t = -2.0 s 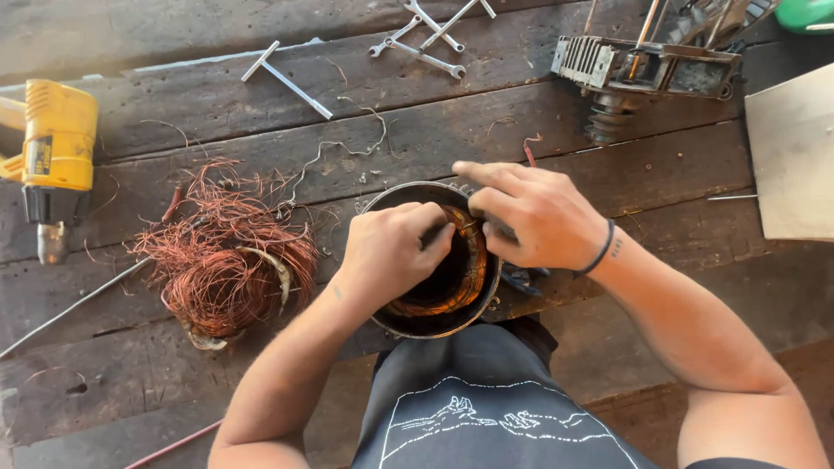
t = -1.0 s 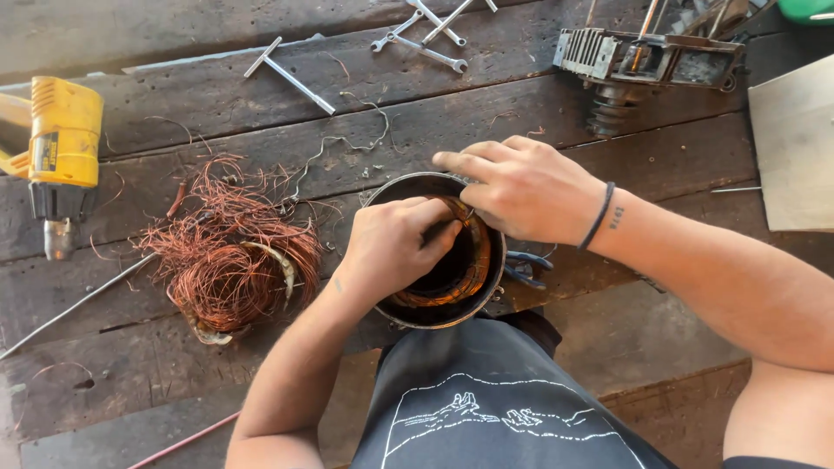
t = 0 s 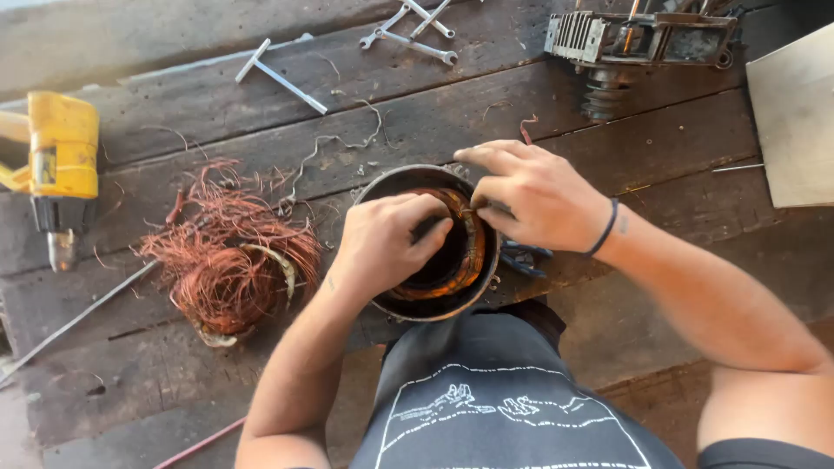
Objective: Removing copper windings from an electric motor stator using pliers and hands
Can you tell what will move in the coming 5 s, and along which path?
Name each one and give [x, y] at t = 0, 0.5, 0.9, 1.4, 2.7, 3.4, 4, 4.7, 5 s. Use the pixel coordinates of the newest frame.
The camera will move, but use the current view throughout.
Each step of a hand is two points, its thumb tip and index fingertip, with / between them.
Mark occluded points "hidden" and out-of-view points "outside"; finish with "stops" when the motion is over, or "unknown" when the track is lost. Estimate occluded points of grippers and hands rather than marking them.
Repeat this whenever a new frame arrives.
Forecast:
thin beige binding string: [469, 211] [478, 207] [470, 171] [470, 231] [471, 222] [474, 237] [476, 244] [410, 199] hidden
left hand: [448, 225]/[444, 213] [465, 229]/[459, 226] [468, 218]/[454, 199] [464, 236]/[460, 229] [428, 240]/[423, 231] [440, 245]/[445, 207] [455, 266]/[430, 264] [395, 241]/[396, 222] [450, 222]/[449, 217]
right hand: [479, 215]/[477, 199] [493, 222]/[488, 211] [517, 230]/[517, 224] [513, 237]/[515, 230] [488, 224]/[482, 215] [486, 244]/[496, 251] [497, 233]/[498, 223] [482, 219]/[478, 222] [489, 232]/[481, 229]

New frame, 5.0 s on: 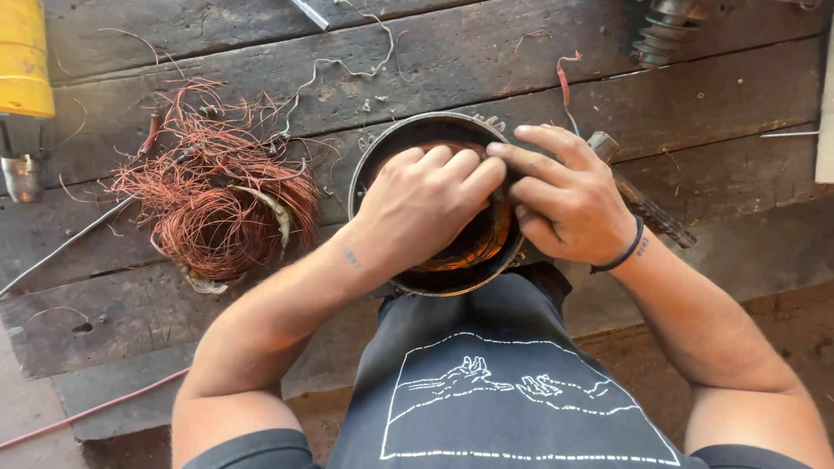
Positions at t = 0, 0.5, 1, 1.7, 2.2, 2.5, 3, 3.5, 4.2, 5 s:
left hand: [479, 189]/[479, 184] [484, 195]/[461, 186] [479, 191]/[453, 185] [470, 185]/[449, 196] [452, 187]/[450, 190] [460, 176]/[447, 185] [460, 181]/[449, 196] [455, 179]/[447, 189] [476, 188]/[454, 186] [463, 195]/[446, 190]
right hand: [524, 204]/[514, 199] [516, 201]/[522, 195] [513, 203]/[520, 184] [509, 152]/[518, 146] [521, 208]/[520, 180] [511, 207]/[525, 198] [501, 190]/[510, 184] [507, 192]/[517, 182] [516, 205]/[521, 189] [490, 186]/[529, 190]

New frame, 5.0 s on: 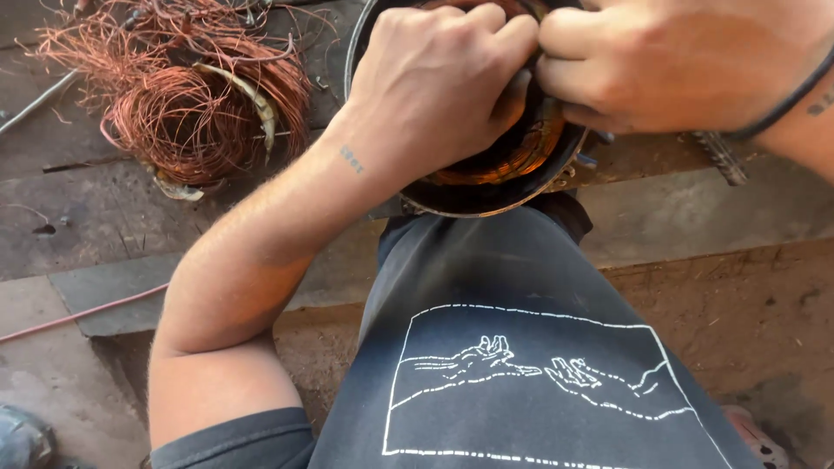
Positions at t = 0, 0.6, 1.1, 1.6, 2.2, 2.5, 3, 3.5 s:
thin beige binding string: hidden hidden hidden hidden [576, 98] [588, 102] [584, 126] [449, 13]
left hand: [513, 81]/[492, 69] [524, 77]/[488, 81] [530, 74]/[490, 79] [538, 72]/[495, 78] [543, 77]/[504, 73] [546, 80]/[518, 71] [537, 198]/[472, 172] outside
right hand: [551, 71]/[607, 79] [581, 85]/[564, 68] [556, 121]/[616, 110] [575, 113]/[614, 100] [583, 128]/[644, 111] [631, 130]/[716, 123] [618, 86]/[621, 59] [581, 123]/[581, 115]

